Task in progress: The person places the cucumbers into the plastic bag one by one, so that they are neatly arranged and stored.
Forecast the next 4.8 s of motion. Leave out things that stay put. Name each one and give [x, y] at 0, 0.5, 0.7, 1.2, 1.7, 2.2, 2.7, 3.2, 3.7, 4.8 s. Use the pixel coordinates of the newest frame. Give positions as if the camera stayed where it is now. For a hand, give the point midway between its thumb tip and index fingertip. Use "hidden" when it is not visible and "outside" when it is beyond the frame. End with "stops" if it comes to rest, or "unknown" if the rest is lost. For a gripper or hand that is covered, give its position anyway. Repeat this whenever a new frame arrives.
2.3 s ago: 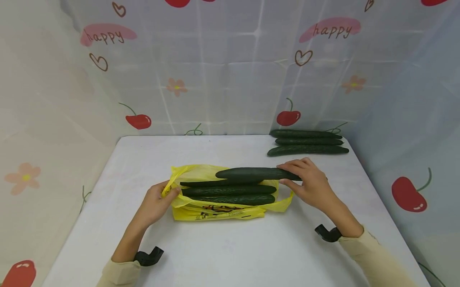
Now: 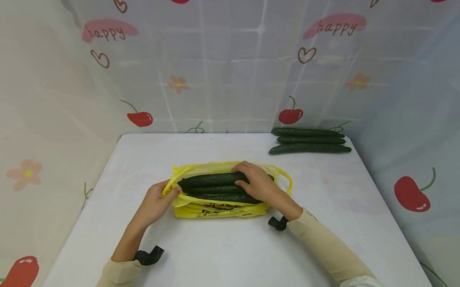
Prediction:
curved dark green cucumber: [310, 148] [310, 148] [310, 148] [310, 148] [310, 148] [310, 148] [310, 151] [309, 150] [311, 151] [296, 161]
right hand: [235, 178] [237, 179] [241, 179] [270, 165] [304, 153] [322, 149] [319, 151] [318, 150] [321, 151] [313, 165]

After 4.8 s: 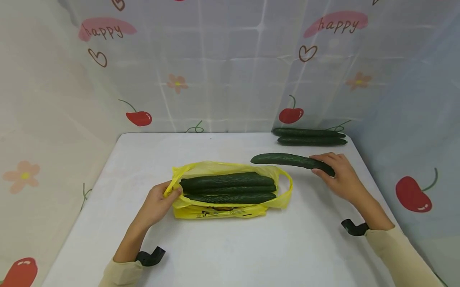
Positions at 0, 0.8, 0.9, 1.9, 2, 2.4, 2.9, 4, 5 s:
curved dark green cucumber: [297, 161] [270, 174] [267, 174] [230, 189] [228, 189] [227, 190] [227, 186] stops
right hand: [314, 165] [288, 177] [286, 178] [235, 188] [233, 188] [232, 190] [231, 184] [259, 170] [316, 144]

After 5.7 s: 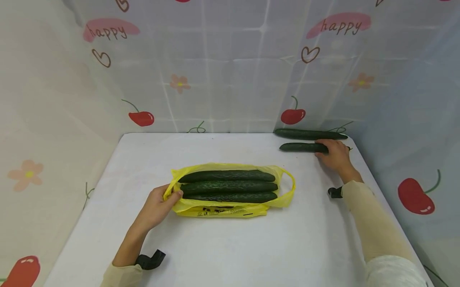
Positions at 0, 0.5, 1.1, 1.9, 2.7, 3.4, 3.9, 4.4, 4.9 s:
slender dark green cucumber: [315, 147] [315, 148] [317, 150] [309, 161] [282, 182] [251, 189] [230, 196] stops
right hand: [319, 147] [319, 147] [322, 150] [317, 164] [293, 185] [255, 191] [230, 195] [231, 198] [232, 198]

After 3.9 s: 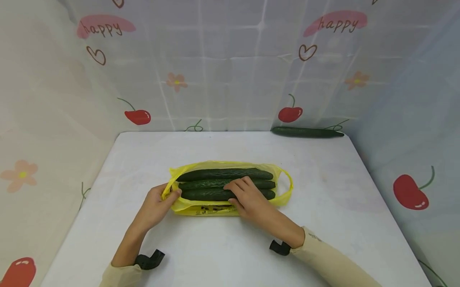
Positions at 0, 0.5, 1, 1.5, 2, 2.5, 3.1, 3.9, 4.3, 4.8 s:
right hand: [228, 194] [229, 196] [230, 197] [233, 199] [261, 175] [301, 148] [315, 137] stops

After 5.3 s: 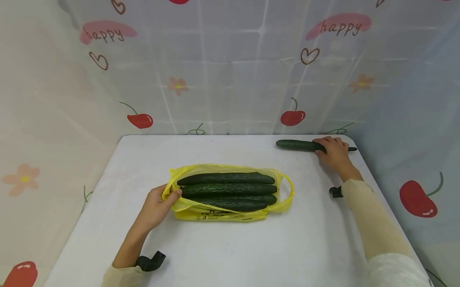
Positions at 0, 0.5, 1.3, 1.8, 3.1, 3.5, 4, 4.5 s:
long dark green cucumber: [316, 147] [318, 148] [310, 154] [288, 160] [226, 182] stops
right hand: [317, 146] [318, 147] [311, 155] [291, 162] [228, 180] [229, 181] [266, 172] [280, 198]

